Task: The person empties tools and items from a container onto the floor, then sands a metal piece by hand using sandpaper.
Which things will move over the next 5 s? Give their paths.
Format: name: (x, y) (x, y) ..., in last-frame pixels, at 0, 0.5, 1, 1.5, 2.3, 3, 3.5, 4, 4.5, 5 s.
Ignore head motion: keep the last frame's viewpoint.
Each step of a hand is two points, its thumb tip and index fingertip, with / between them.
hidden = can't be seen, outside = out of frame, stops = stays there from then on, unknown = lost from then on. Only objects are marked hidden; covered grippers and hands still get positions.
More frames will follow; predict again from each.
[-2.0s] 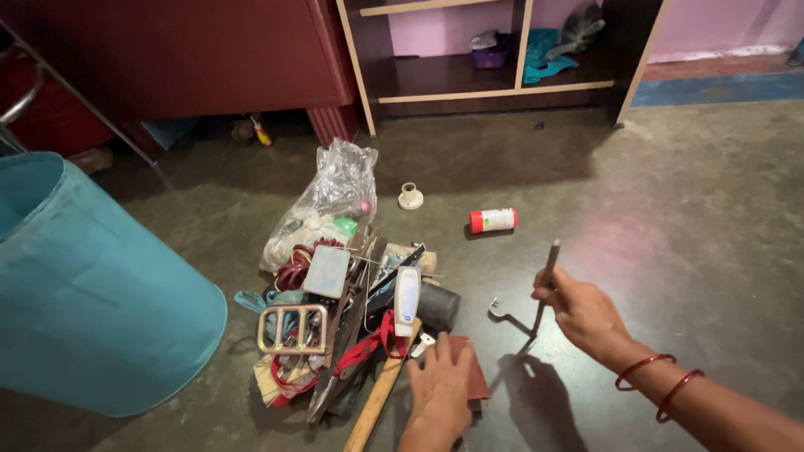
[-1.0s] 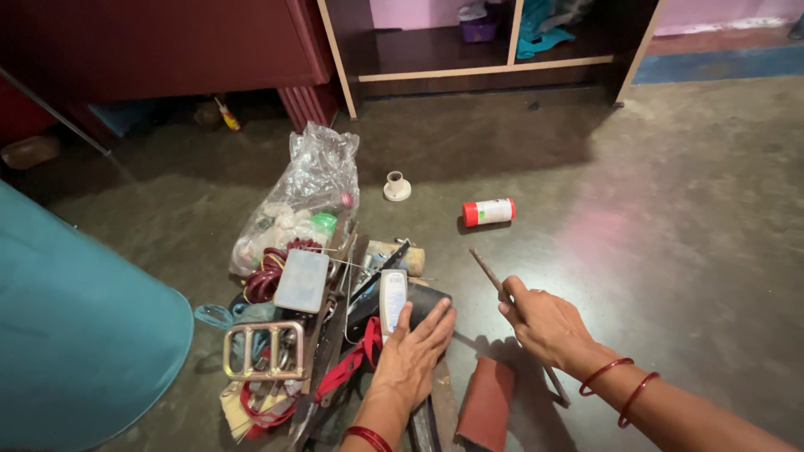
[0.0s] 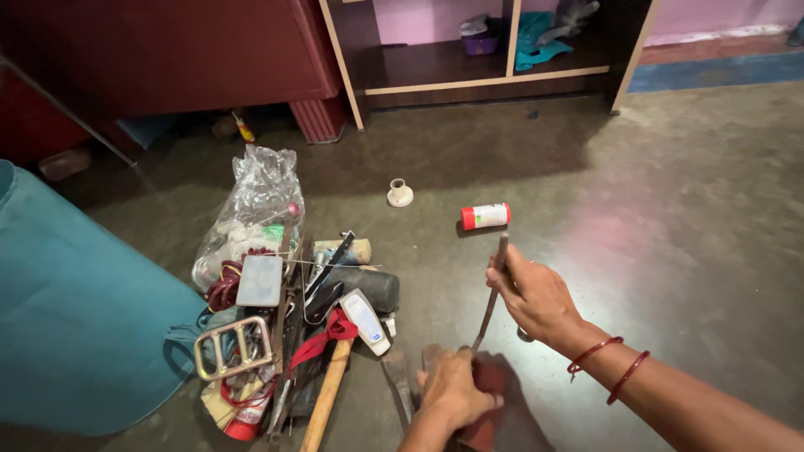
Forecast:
thin rusty metal rod: (492, 295) (537, 340) (552, 372) (534, 387) (537, 424) stops
red-brown sandpaper sheet: (484, 399) (483, 375) (460, 358) (460, 360) (436, 348) (446, 345) (464, 368) (475, 392) (458, 360) (461, 362)
left hand: (499, 398)/(472, 363) (476, 368)/(470, 347) (456, 376)/(449, 354) (440, 360)/(436, 348) (437, 374)/(390, 322) (416, 378)/(414, 339) (428, 371)/(424, 343) (448, 416)/(463, 354) (297, 365)/(291, 357) (282, 356)/(283, 358)
right hand: (493, 273)/(499, 269) (498, 290)/(493, 300) (513, 346)/(516, 347) (522, 378)/(522, 364) (468, 348)/(456, 335) (476, 331)/(460, 316) (475, 325)/(464, 323) (463, 329)/(461, 334) (451, 337)/(448, 321) (474, 334)/(463, 315)

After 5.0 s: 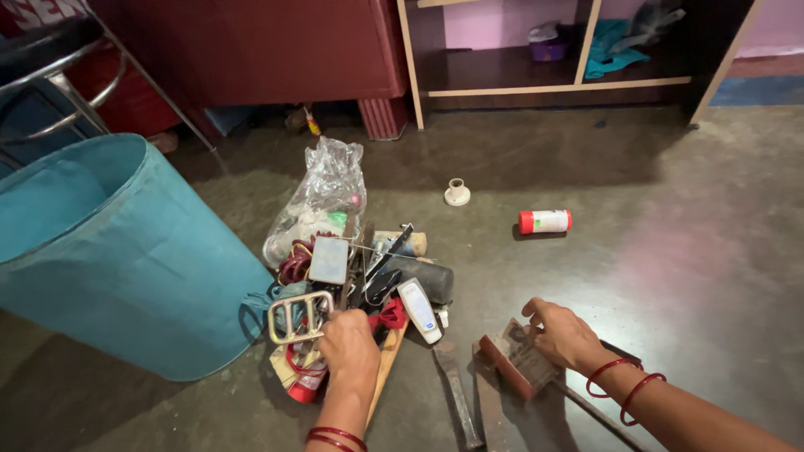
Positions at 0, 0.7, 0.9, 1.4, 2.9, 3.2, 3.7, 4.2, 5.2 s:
thin rusty metal rod: (597, 414) (597, 414) (597, 414) (597, 414) (597, 414) (612, 416) (612, 418) (540, 287) (543, 280)
red-brown sandpaper sheet: (519, 359) (526, 360) (526, 359) (527, 359) (506, 313) (533, 275) (479, 304) (466, 264) (526, 258)
long flat metal blade: (356, 295) (361, 290) (365, 290) (392, 281) (411, 278) stops
left hand: (354, 324)/(354, 327) (363, 331)/(354, 321) (369, 335)/(359, 317) (403, 302)/(400, 305) (517, 292)/(517, 278) (512, 286)/(521, 285) (482, 289)/(487, 272) (518, 270)/(533, 248) (563, 306)/(561, 269)
right hand: (538, 333)/(527, 312) (545, 337)/(544, 324) (550, 336)/(547, 324) (542, 333)/(539, 320) (567, 318)/(568, 300) (584, 393)/(584, 382) (561, 373)/(563, 363) (589, 277)/(592, 265) (565, 262)/(563, 257)

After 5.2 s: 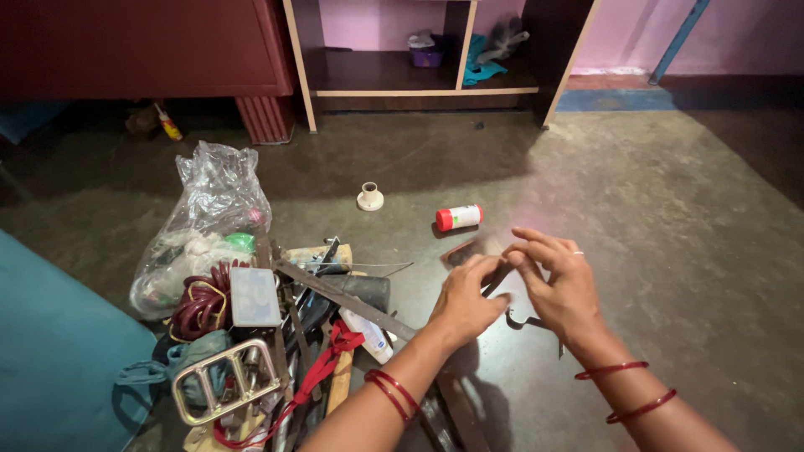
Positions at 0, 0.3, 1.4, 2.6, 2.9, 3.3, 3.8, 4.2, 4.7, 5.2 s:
thin rusty metal rod: (498, 275) (475, 273) (415, 277) (456, 273) stops
red-brown sandpaper sheet: (470, 255) (470, 253) (510, 343) (483, 325) (474, 357) (491, 376) (482, 374) (483, 387) (488, 383) (468, 355)
thick rusty metal bar: (462, 414) (462, 414) (462, 414) (462, 400) (526, 376) (526, 380) (521, 379) (515, 374) (513, 375) (518, 382)
left hand: (515, 297)/(506, 261) (487, 278)/(481, 261) (440, 300)/(441, 303) (465, 350)/(476, 335) (500, 394)/(502, 376) (512, 410)/(524, 369) (504, 409)/(520, 365) (511, 422)/(523, 379) (510, 413)/(525, 373) (488, 388)/(503, 347)
right hand: (515, 253)/(510, 248) (485, 263)/(493, 249) (506, 373)/(504, 360) (464, 425)/(477, 408) (524, 416)/(540, 390) (528, 434)/(543, 392) (523, 427)/(540, 389) (523, 421)/(537, 388) (528, 424)/(536, 393) (528, 427)/(540, 401)

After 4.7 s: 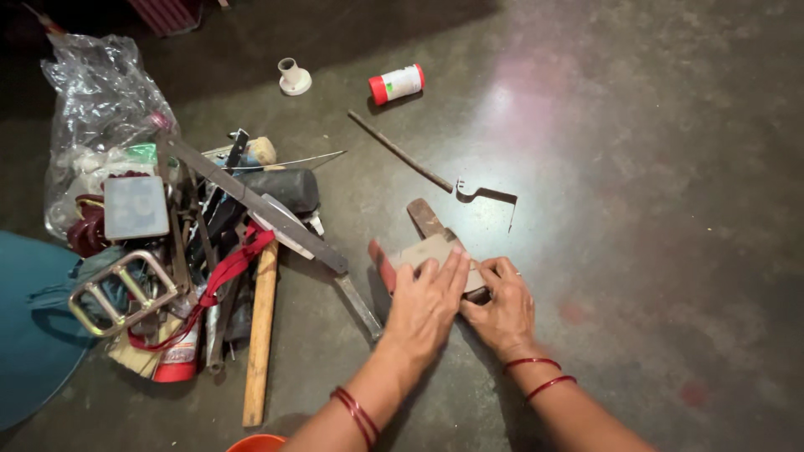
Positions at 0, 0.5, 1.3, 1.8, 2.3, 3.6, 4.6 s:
red-brown sandpaper sheet: (421, 261) (402, 237) (400, 231) (398, 217) (400, 210) (410, 257) (425, 260)
left hand: (445, 286)/(458, 247) (425, 266)/(439, 224) (423, 255)/(434, 216) (419, 248)/(427, 204) (427, 233)/(435, 194) (435, 281)/(445, 240) (445, 292)/(460, 249)

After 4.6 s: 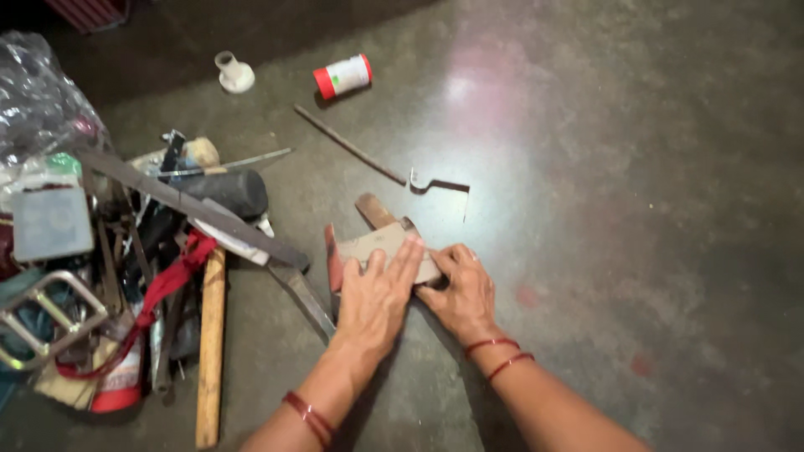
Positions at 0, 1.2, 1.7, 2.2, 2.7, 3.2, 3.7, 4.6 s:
red-brown sandpaper sheet: (376, 251) (358, 233) (321, 209) (322, 226) (338, 236) (334, 206) (351, 227) (345, 212)
left hand: (398, 282)/(411, 238) (389, 253)/(392, 211) (338, 211)/(342, 176) (340, 237)/(346, 195) (367, 260)/(371, 209) (355, 229)/(364, 183) (380, 258)/(389, 212) (374, 242)/(384, 197)
right hand: (421, 280)/(424, 245) (418, 275)/(426, 245) (421, 273)/(429, 239) (411, 282)/(414, 234) (403, 279)/(434, 229) (404, 271)/(428, 250) stops

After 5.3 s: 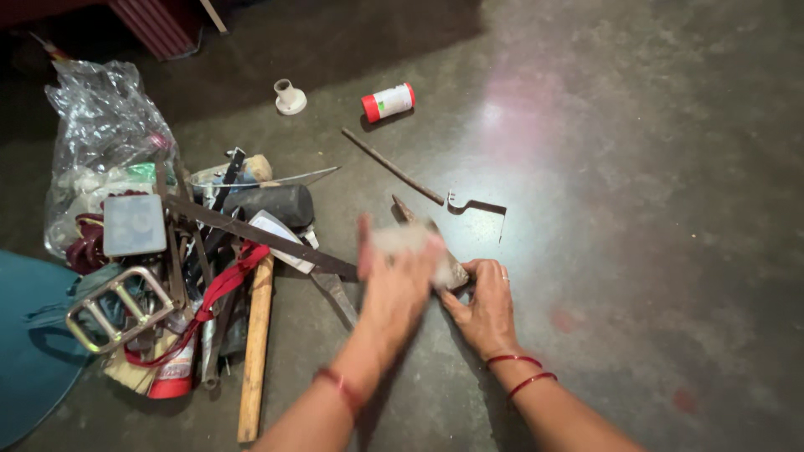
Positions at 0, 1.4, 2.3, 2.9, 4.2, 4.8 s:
red-brown sandpaper sheet: (400, 247) (393, 243) (366, 243) (376, 263) (374, 237) (391, 265)
thick rusty metal bar: (436, 249) (439, 250) (418, 254) (415, 248) (425, 252) (418, 249)
left hand: (419, 279)/(439, 238) (386, 249)/(404, 225) (388, 254)/(401, 214) (392, 301)/(406, 244) (401, 254)/(402, 220) (408, 291)/(416, 248)
right hand: (446, 296)/(467, 269) (440, 286)/(464, 273) (439, 294)/(457, 262) (437, 296)/(450, 272) stops

